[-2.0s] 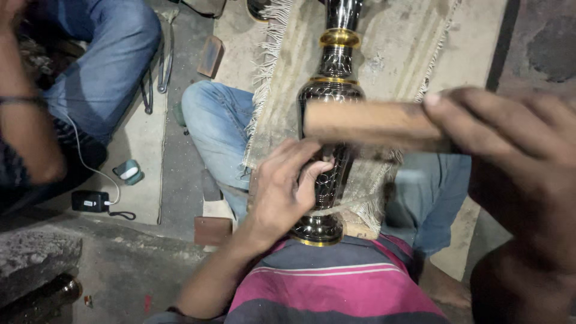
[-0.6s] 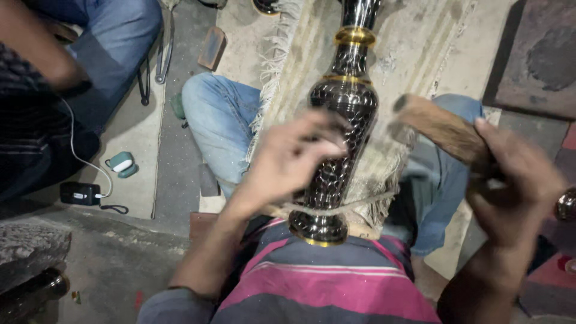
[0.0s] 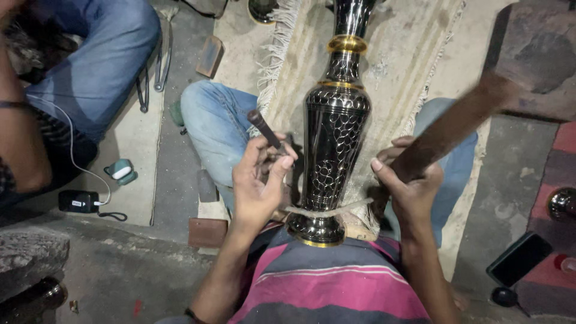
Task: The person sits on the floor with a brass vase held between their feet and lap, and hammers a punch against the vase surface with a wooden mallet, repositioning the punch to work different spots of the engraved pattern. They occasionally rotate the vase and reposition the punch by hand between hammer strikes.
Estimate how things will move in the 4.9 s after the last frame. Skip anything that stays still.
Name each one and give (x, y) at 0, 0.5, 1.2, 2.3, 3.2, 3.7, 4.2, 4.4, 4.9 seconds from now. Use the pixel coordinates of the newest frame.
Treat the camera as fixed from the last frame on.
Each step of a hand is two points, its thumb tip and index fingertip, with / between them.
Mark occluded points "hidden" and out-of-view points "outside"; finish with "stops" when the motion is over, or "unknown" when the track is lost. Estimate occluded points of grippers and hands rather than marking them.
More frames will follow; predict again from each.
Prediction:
wooden mallet stick: (443, 133) (438, 139) (439, 59) (474, 57) (390, 82) (381, 69) (377, 88) (376, 82) (390, 81)
dark metal punch: (269, 134) (285, 120) (313, 108) (352, 92) (326, 118) (331, 109) (270, 21) (283, 31) (276, 31)
left hand: (289, 159)/(282, 139) (308, 145)/(299, 125) (333, 121)/(323, 111) (345, 118)/(343, 90) (330, 128)/(336, 116) (333, 126)/(331, 116) (306, 35)/(293, 22) (308, 38)/(294, 25) (303, 39)/(291, 26)
right hand: (373, 163)/(396, 142) (377, 174)/(400, 146) (445, 123)/(500, 56) (512, 118)/(546, 49) (485, 123)/(464, 49) (493, 160)/(447, 46) (358, 138)/(383, 102) (351, 136)/(380, 98) (357, 138)/(377, 94)

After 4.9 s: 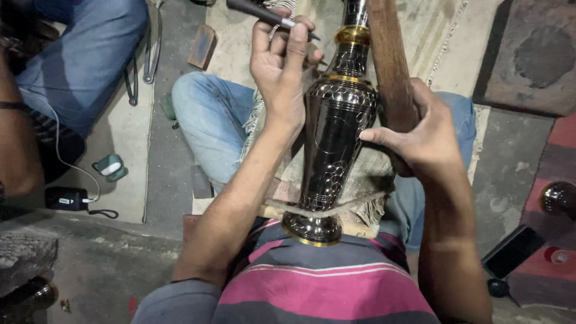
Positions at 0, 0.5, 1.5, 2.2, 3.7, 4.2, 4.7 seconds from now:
wooden mallet stick: (392, 74) (393, 81) (397, 86) (514, 57) (441, 90) (388, 79) (443, 94)
dark metal punch: (273, 18) (277, 18) (322, 112) (366, 107) (287, 97) outside (302, 7)
left hand: (301, 27)/(289, 13) (303, 30)/(290, 14) (336, 128)/(325, 112) (341, 132)/(355, 101) (311, 114)/(309, 103) (329, 7)/outside (336, 44)/(330, 21)
right hand: (357, 133)/(379, 88) (361, 138)/(381, 83) (444, 129)/(428, 72) (487, 123)/(513, 82) (449, 124)/(480, 63) (354, 117)/(368, 80) (388, 119)/(417, 89)

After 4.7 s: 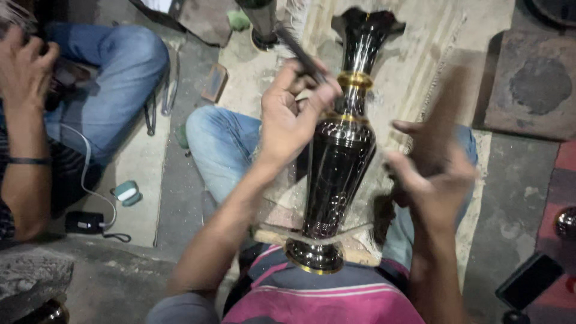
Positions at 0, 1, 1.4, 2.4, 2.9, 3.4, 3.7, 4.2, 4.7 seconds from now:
wooden mallet stick: (434, 131) (466, 238) (465, 251) (515, 239) (528, 190) (482, 117) (535, 114) (458, 108) (419, 56)
dark metal punch: (303, 59) (404, 201) (399, 209) (405, 197) (401, 167) (383, 149) (382, 145) (351, 132) (333, 143)
left hand: (334, 89)/(328, 69) (368, 180)/(400, 189) (367, 189)/(402, 200) (367, 167)/(405, 179) (363, 170)/(384, 160) (351, 166)/(367, 143) (350, 165)/(365, 143) (345, 158)/(343, 131) (341, 156)/(331, 138)
right hand: (384, 153)/(410, 125) (439, 210)/(466, 209) (450, 210)/(481, 219) (464, 202)/(531, 194) (474, 191)/(513, 172) (472, 156)/(488, 122) (477, 152)/(487, 119) (471, 159)/(479, 116) (472, 128)/(466, 70)

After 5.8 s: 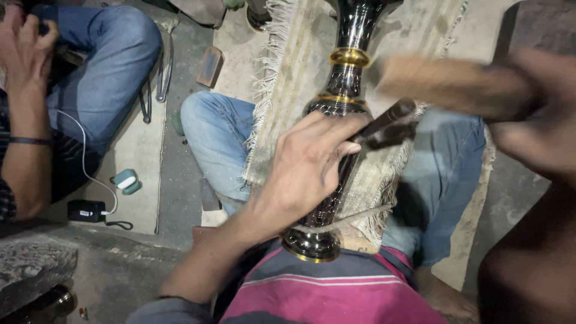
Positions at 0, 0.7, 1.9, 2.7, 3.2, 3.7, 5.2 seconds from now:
wooden mallet stick: (464, 88) (520, 182) (532, 255) (509, 210) (535, 243) (538, 241) (317, 91)
dark metal punch: (383, 121) (404, 160) (394, 200) (398, 171) (392, 185) (387, 196) (310, 134)
left hand: (345, 146)/(365, 116) (359, 159)/(388, 150) (362, 170)/(396, 183) (351, 157)/(391, 158) (355, 168)/(393, 171) (356, 165)/(386, 179) (319, 146)/(318, 135)
right hand: (462, 114)/(470, 81) (455, 172)/(500, 164) (467, 186)/(508, 191) (441, 188)/(474, 179) (482, 192)/(513, 196) (486, 193)/(521, 196) (395, 90)/(387, 46)

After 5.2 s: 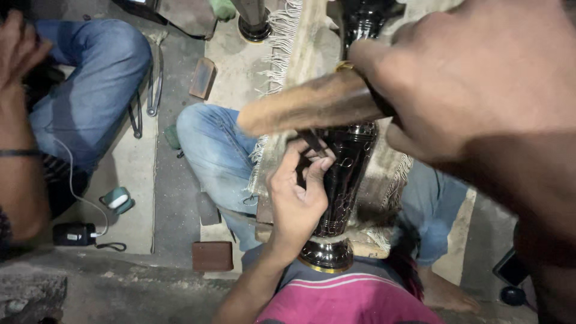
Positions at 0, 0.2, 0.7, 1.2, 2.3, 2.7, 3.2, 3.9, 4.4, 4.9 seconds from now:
wooden mallet stick: (324, 103) (313, 98) (323, 95) (409, 68) (519, 144) (517, 197) (528, 225) (430, 104) (320, 57) (420, 103)
dark metal punch: (314, 144) (308, 137) (315, 145) (345, 128) (392, 165) (397, 186) (384, 217) (319, 140) (325, 145) (360, 146)
left hand: (324, 156)/(322, 145) (322, 154)/(320, 146) (329, 155)/(322, 142) (337, 153)/(336, 126) (353, 174)/(377, 155) (340, 177)/(390, 171) (336, 189)/(375, 195) (337, 157)/(324, 142) (336, 157)/(327, 152) (350, 161)/(360, 135)
right hand: (400, 101)/(392, 60) (384, 85)/(374, 51) (390, 106)/(385, 46) (471, 108)/(456, 53) (473, 163)/(500, 128) (486, 168)/(509, 158) (486, 169)/(510, 168) (397, 143)/(422, 121) (441, 103)/(409, 42) (480, 122)/(471, 84)

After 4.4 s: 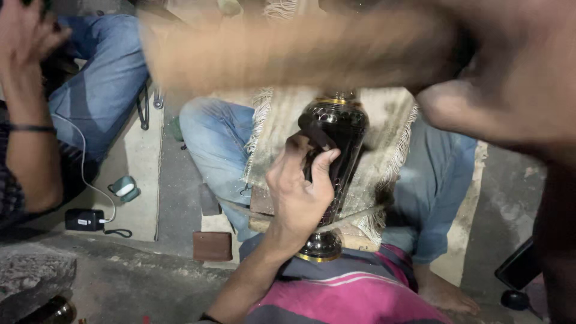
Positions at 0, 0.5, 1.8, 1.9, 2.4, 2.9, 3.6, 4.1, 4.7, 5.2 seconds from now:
wooden mallet stick: (311, 50) (414, 97) (515, 242) (460, 236) (449, 107) (368, 58) (437, 98) (510, 192) (516, 214) (483, 168)
dark metal punch: (319, 138) (351, 138) (380, 201) (378, 205) (329, 128) (325, 129) (285, 111) (406, 155) (401, 171) (395, 155)
left hand: (329, 149)/(320, 144) (341, 153)/(350, 127) (343, 176)/(380, 182) (339, 173)/(374, 179) (329, 153)/(328, 128) (323, 152)/(322, 133) (312, 131)/(303, 116) (361, 146)/(400, 139) (365, 144)/(404, 153) (355, 142)/(382, 139)
right hand: (428, 96)/(395, 34) (472, 117)/(463, 79) (458, 186)/(479, 187) (468, 191)/(502, 197) (439, 151)/(464, 109) (458, 129)/(384, 63) (413, 133)/(453, 71) (446, 171)/(469, 166) (455, 174)/(510, 171) (463, 161)/(511, 149)

